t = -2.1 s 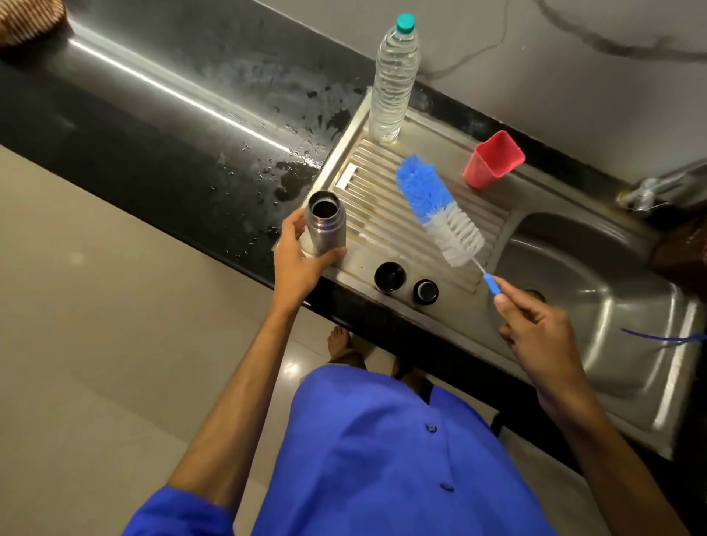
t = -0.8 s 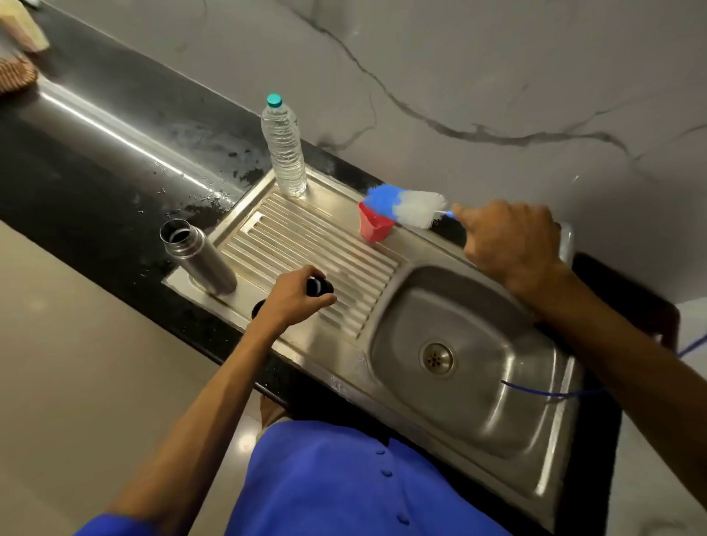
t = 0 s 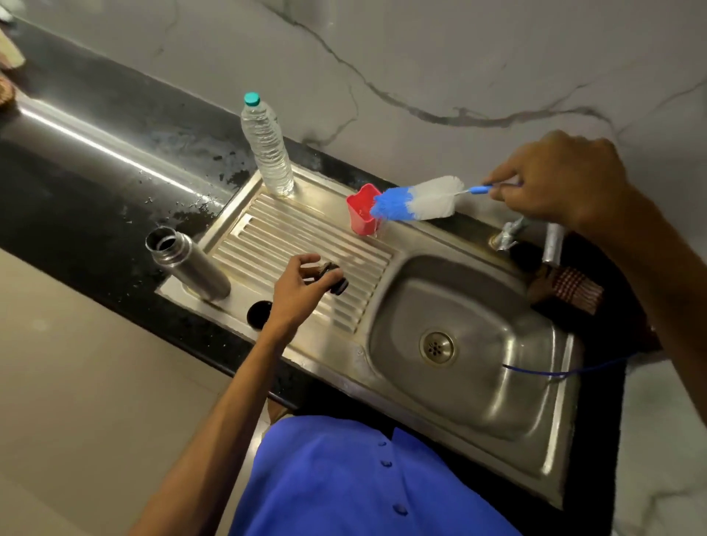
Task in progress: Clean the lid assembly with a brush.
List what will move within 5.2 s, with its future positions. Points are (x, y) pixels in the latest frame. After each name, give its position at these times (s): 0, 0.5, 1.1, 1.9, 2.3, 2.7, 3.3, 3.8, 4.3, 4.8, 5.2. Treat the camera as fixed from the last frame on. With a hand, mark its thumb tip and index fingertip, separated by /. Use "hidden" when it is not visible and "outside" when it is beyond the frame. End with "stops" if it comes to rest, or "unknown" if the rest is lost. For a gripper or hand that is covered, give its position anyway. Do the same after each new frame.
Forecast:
blue and white bottle brush: (428, 200) (509, 268) (483, 292) (488, 283) (480, 266) (459, 270) (478, 242) (421, 255) (338, 266) (350, 255) (385, 235)
small black thermos stopper: (333, 279) (423, 250) (444, 266) (458, 280) (448, 269) (420, 257) (445, 259) (397, 272) (312, 317) (294, 331) (294, 331)
left hand: (341, 273)/(323, 262) (430, 239)/(428, 247) (462, 277)/(432, 264) (474, 279)/(465, 282) (464, 274)/(450, 273) (443, 265)/(421, 257) (448, 255)/(453, 258) (420, 284)/(395, 278) (326, 334)/(302, 311) (299, 345)/(269, 303) (266, 334)/(262, 297)
right hand: (490, 184)/(483, 175) (601, 343)/(599, 323) (551, 351)/(544, 330) (528, 357)/(527, 337) (519, 333)/(516, 314) (507, 325)/(501, 307) (518, 317)/(521, 297) (465, 313)/(462, 294) (395, 311)/(393, 294) (408, 296)/(409, 279) (441, 269)/(445, 266)

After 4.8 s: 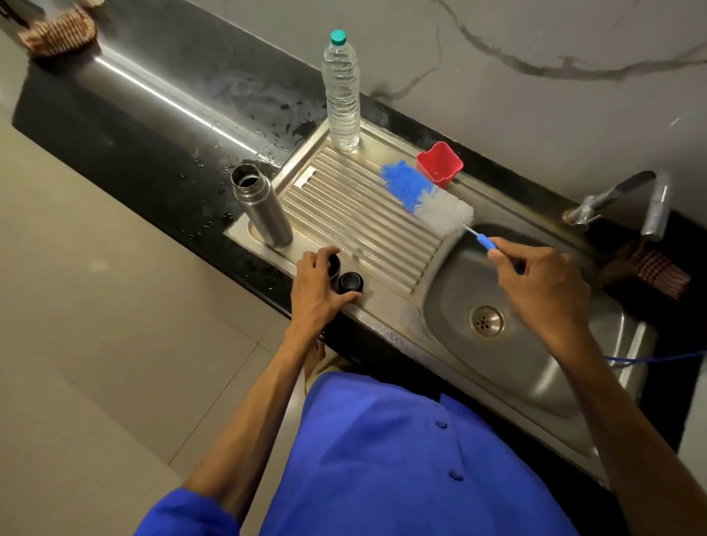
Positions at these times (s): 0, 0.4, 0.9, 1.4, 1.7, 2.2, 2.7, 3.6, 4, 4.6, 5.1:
blue and white bottle brush: (435, 206) (476, 187) (457, 167) (475, 150) (522, 167) (566, 224) (536, 221) (539, 225) (549, 220) (556, 219) (554, 226)
steel cup lid with black interior: (330, 266) (323, 265) (346, 225) (348, 219) (390, 211) (462, 187) (459, 184) (453, 198) (502, 219) (509, 238) (475, 194)
left hand: (362, 296)/(336, 252) (329, 283)/(327, 247) (360, 242)/(347, 206) (361, 234)/(345, 198) (407, 229)/(390, 192) (479, 210)/(489, 177) (479, 160)/(481, 176) (466, 168)/(473, 200) (520, 227)/(503, 227) (523, 246)/(497, 239) (495, 213)/(469, 182)
right hand: (496, 251)/(496, 236) (537, 226)/(538, 225) (512, 173)/(519, 183) (539, 159)/(541, 171) (614, 208)/(608, 193) (687, 295)/(682, 264) (636, 284)/(621, 265) (663, 294)/(654, 258) (618, 298)/(619, 275) (614, 301)/(613, 279) (626, 300)/(630, 278)

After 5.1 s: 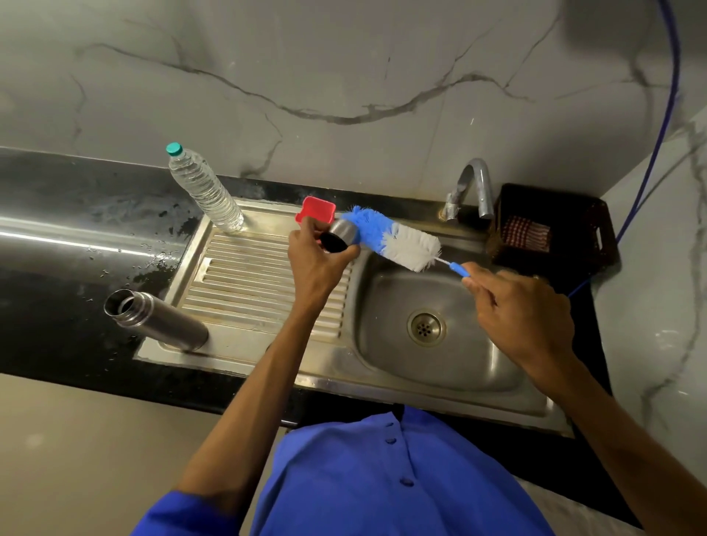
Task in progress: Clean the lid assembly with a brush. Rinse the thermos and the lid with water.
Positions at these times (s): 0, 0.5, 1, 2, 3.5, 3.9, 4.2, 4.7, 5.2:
stainless steel thermos: (159, 320) (159, 320) (159, 320) (159, 320) (159, 320) (159, 320) (159, 320) (182, 259) (395, 285)
blue and white bottle brush: (400, 242) (406, 218) (386, 246) (341, 198) hidden hidden (312, 204) stops
steel cup lid with black interior: (339, 235) (368, 239) (358, 244) (233, 331) (236, 339) stops
left hand: (360, 246)/(329, 229) (376, 231)/(371, 235) (356, 241)/(357, 246) (250, 337)/(225, 313) (206, 384)/(202, 351) (142, 358)/(115, 372) (147, 334)/(121, 291) (183, 264)/(163, 233) (392, 292)/(361, 233)
right hand: (475, 281)/(470, 262) (476, 274)/(472, 254) (447, 293)/(442, 275) (375, 178)/(382, 173) unknown

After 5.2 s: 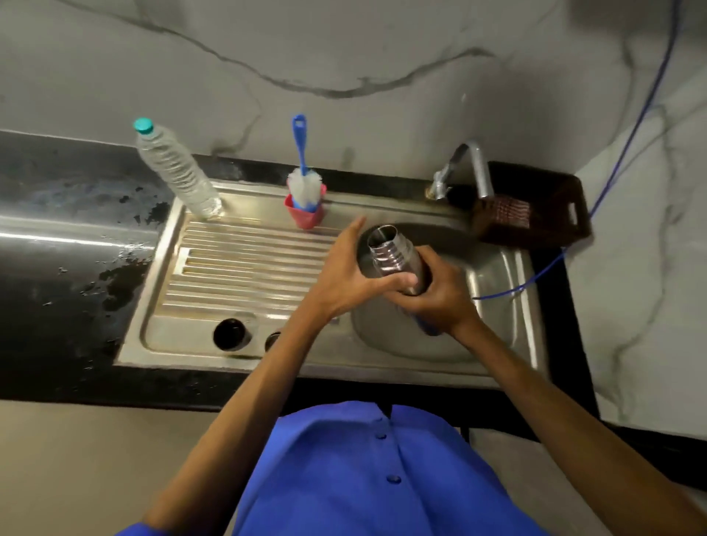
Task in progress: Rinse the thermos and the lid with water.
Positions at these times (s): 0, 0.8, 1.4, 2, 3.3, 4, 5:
stainless steel thermos: (404, 271) (571, 213) (490, 279) (445, 260) (444, 216) (445, 223) (461, 235)
left hand: (415, 281)/(371, 219) (433, 225)/(459, 191) (423, 217)/(442, 182) (474, 223)/(446, 229) (484, 213)/(453, 198) (467, 229)/(446, 208) (461, 187)/(452, 217)
right hand: (387, 293)/(403, 265) (558, 239)/(545, 212) (480, 280)/(486, 255) (452, 227)/(450, 237) (444, 225)/(454, 213) (442, 229)/(448, 210) (451, 239)/(468, 220)

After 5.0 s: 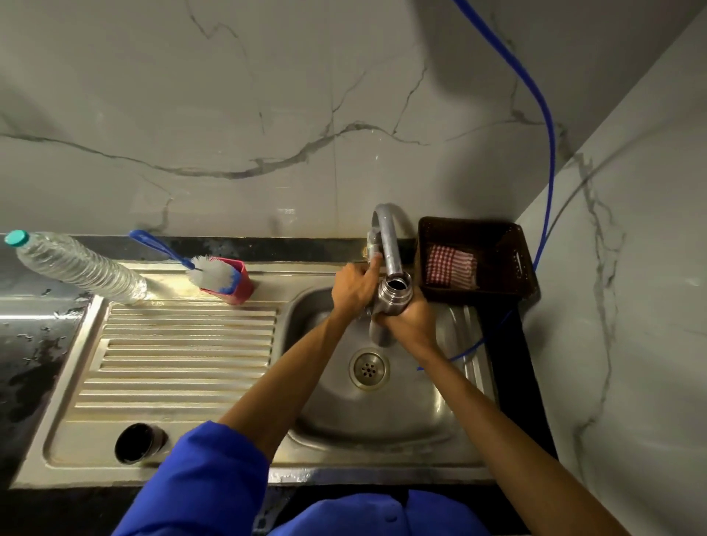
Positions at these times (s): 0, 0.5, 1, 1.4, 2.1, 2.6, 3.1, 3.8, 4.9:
stainless steel thermos: (391, 302) (384, 306) (391, 297) (386, 300) (385, 300) (339, 310) (254, 242) (251, 297) (4, 456)
left hand: (379, 255)/(376, 286) (360, 288)/(365, 296) (338, 294)/(353, 302) (327, 300)/(345, 307) (327, 307)/(338, 312) (322, 335)/(327, 291) (222, 249)/(287, 228) (199, 311)/(272, 296) (17, 494)/outside
right hand: (370, 314)/(390, 290) (366, 317)/(386, 293) (372, 311)/(392, 286) (370, 304)/(391, 282) (366, 309)/(386, 285) (352, 347)/(357, 320) (375, 371)/(379, 357) (358, 370)/(363, 363) (153, 480)/(163, 424)

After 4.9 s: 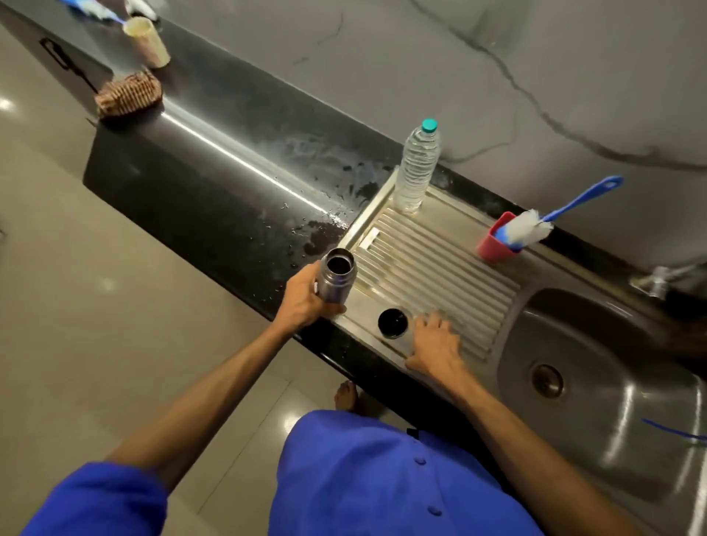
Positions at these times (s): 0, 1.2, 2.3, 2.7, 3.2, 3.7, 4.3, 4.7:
small black thermos stopper: hidden (561, 377) (687, 336) (672, 340) (676, 328) (695, 371) (702, 414) (694, 415)
steel cup lid with black interior: (393, 323) (393, 323) (644, 359) (642, 342) (625, 334) (666, 334) (700, 333) (706, 338)
left hand: (344, 312)/(335, 272) (452, 365)/(433, 340) (649, 338)/(642, 356) (646, 325)/(643, 340) (629, 319)/(619, 331) (659, 325)/(673, 345) (691, 316)/(705, 345) (695, 316)/(696, 343)
right hand: (405, 360)/(421, 323) (553, 395)/(567, 377) (686, 344)/(696, 326) (680, 341)/(674, 336) (696, 326)/(669, 329) (695, 371)/(697, 370) (698, 411)/outside (692, 411)/(702, 410)

